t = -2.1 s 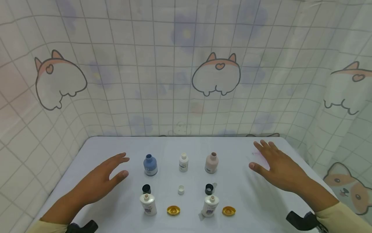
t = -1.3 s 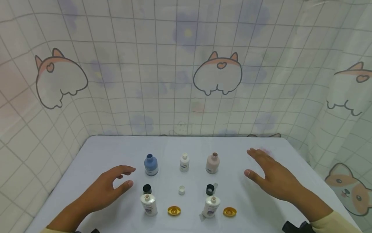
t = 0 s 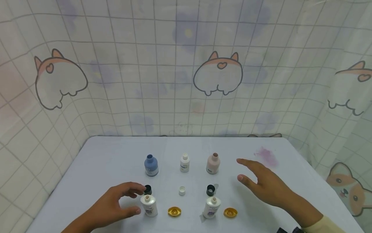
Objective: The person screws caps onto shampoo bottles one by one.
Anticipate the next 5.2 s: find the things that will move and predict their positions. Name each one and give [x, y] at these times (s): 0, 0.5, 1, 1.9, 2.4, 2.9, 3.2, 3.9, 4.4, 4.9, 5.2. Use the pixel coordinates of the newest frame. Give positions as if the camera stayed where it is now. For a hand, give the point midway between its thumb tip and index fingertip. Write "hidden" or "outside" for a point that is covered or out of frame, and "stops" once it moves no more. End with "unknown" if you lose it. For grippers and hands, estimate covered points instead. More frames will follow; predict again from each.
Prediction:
left hand: [143, 196] [148, 198] [149, 200] stops

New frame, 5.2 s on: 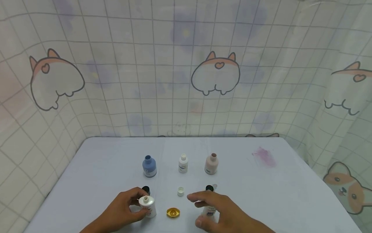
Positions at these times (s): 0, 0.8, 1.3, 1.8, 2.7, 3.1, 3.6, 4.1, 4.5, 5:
gold oval cap: [173, 212] [173, 212] [173, 212] [173, 212] [173, 212] [172, 212] [172, 211] [173, 208] [173, 207] [170, 203]
right hand: [192, 205] [177, 213] [173, 212] [171, 211] [170, 210] [170, 210] [169, 210] [170, 206] [170, 204] [168, 200]

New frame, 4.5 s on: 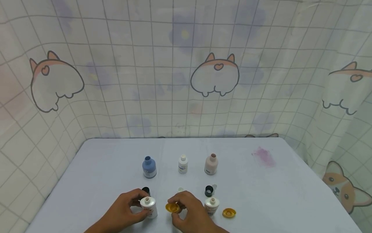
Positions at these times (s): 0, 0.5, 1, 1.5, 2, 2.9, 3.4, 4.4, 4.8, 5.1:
gold oval cap: [173, 207] [170, 203] [169, 202] [167, 200] [166, 197] [158, 197] [155, 196] [149, 198] stops
right hand: [170, 204] [169, 200] [168, 199] [165, 195] [163, 192] [158, 193] [153, 193] [145, 193] stops

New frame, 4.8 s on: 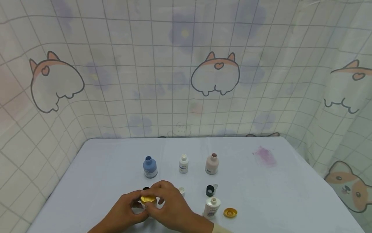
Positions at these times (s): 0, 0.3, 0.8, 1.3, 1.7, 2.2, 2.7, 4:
right hand: [144, 194] [144, 194] [145, 195] [145, 195] [145, 196] [148, 195] [147, 196] [151, 198]

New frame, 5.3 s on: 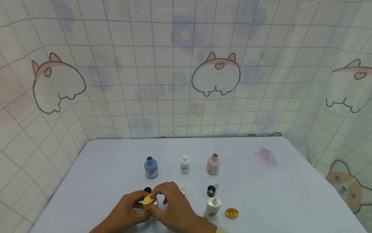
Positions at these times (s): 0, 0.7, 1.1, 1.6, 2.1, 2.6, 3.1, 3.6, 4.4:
right hand: [151, 198] [157, 194] [154, 190] [151, 191] [151, 192] [150, 193] stops

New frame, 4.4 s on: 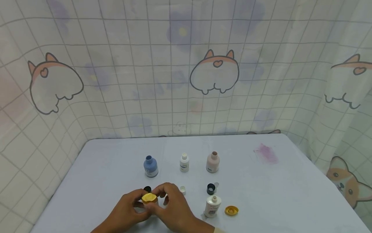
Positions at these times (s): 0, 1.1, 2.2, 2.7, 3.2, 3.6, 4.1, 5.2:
small white shampoo bottle: [150, 206] [148, 202] [135, 189] [129, 184] [124, 181] [120, 179] [117, 178] [110, 175]
gold oval cap: [149, 198] [144, 192] [132, 180] [125, 176] [120, 172] [116, 170] [113, 169] [106, 166]
left hand: [155, 200] [150, 196] [139, 184] [132, 178] [127, 175] [123, 174] [119, 174] [112, 170]
right hand: [151, 195] [164, 203] [166, 203] [169, 205] [169, 206] [170, 206] [172, 206] [175, 205]

